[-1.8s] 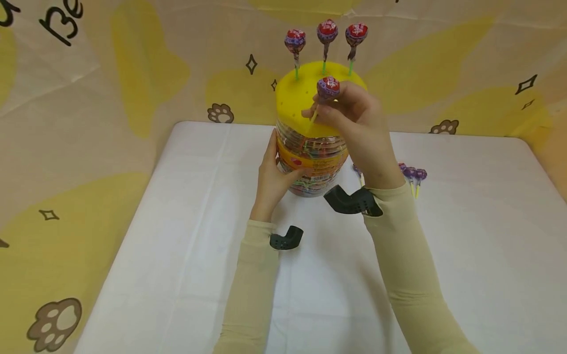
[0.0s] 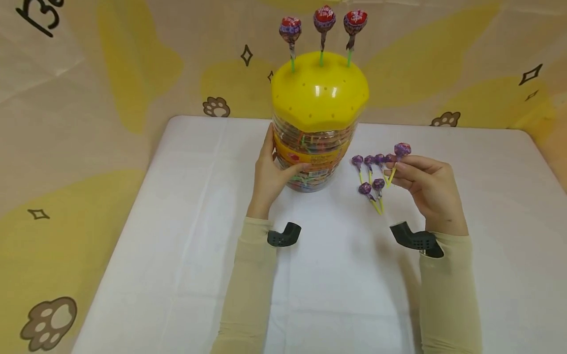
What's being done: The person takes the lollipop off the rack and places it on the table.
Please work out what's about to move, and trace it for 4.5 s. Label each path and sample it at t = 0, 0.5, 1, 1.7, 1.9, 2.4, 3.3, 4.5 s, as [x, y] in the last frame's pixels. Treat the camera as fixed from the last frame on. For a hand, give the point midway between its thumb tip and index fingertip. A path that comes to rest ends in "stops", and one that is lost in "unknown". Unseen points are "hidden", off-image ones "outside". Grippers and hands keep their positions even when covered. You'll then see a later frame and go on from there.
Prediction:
purple lollipop with yellow stick: [400, 154] [399, 170] [401, 181] [395, 188] [394, 188] [391, 188] [389, 190] [387, 192]
right hand: [394, 164] [397, 176] [396, 187] [393, 193] [393, 193] [390, 193] [393, 192] [401, 182]

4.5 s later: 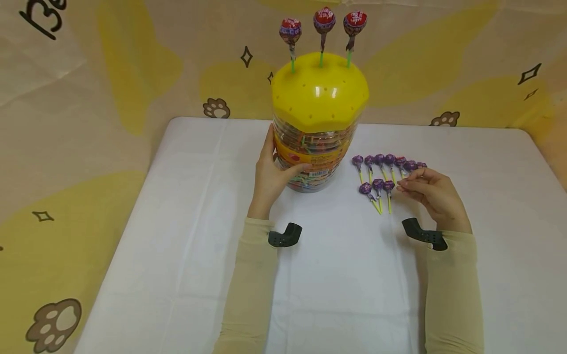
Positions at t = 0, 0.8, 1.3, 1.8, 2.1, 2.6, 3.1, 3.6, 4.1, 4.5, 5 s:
purple lollipop with green stick: [354, 29] [354, 29] [354, 29] [354, 29] [354, 29] [354, 29] [354, 29] [354, 31] [361, 26] [377, 14] [387, 19]
right hand: [401, 182] [393, 158] [384, 130] [376, 108] [376, 93] [371, 69] [351, 53] [346, 49] [348, 46] [359, 36] [369, 39]

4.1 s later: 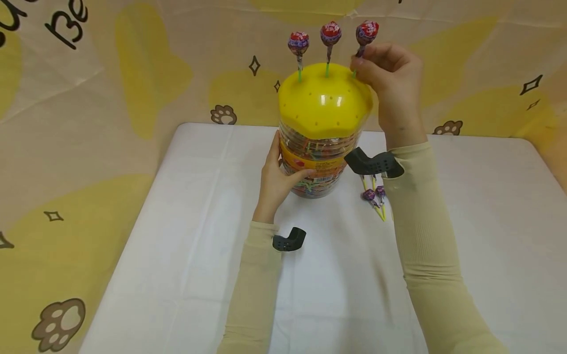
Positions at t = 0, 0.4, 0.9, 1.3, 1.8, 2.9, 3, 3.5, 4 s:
purple lollipop with green stick: [365, 38] [381, 27] [390, 32] [390, 49] [395, 69] [409, 139] [409, 144] [413, 163] [416, 176]
right hand: [353, 58] [364, 48] [373, 50] [373, 65] [380, 86] [402, 151] [402, 156] [407, 173] [411, 185]

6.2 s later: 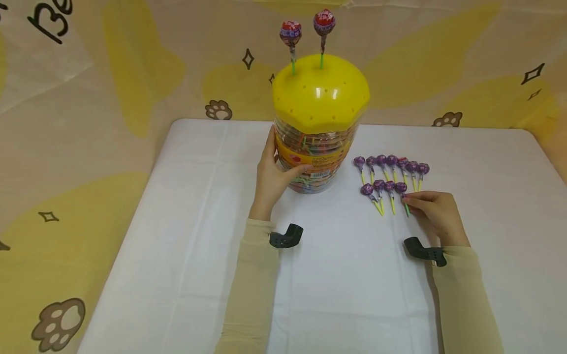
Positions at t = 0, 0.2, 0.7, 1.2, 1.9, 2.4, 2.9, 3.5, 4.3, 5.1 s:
right hand: [401, 200] [401, 199] [404, 198] [405, 197] [406, 195] [408, 187] [411, 181] [403, 160] [378, 119] [356, 82]

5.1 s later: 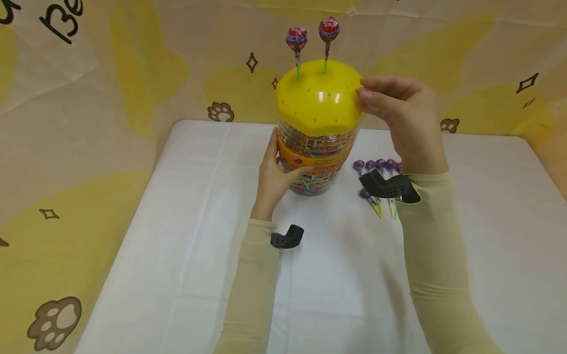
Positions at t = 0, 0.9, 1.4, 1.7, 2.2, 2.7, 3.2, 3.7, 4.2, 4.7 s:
purple lollipop with green stick: [329, 34] [329, 34] [328, 35] [331, 36] [340, 27] [365, 31] [381, 62] [392, 94] [408, 121] [425, 150]
right hand: [359, 87] [329, 52] [317, 51] [318, 52] [324, 45] [343, 46] [358, 73] [370, 104] [390, 136] [410, 164]

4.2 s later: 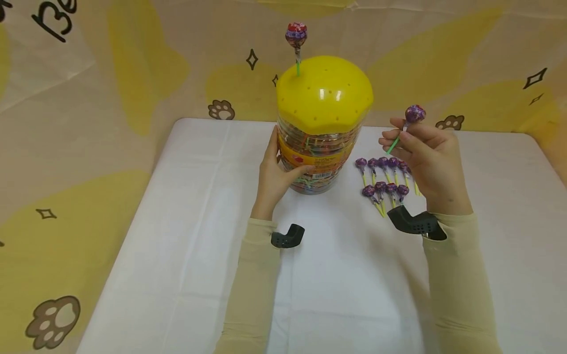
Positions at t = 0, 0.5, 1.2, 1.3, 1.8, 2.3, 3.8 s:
purple lollipop with green stick: [412, 119] [429, 149] [425, 186] [423, 188] [416, 196] [414, 197] [412, 198]
right hand: [393, 135] [414, 163] [421, 193] [419, 197] [414, 203] [412, 207] [414, 199]

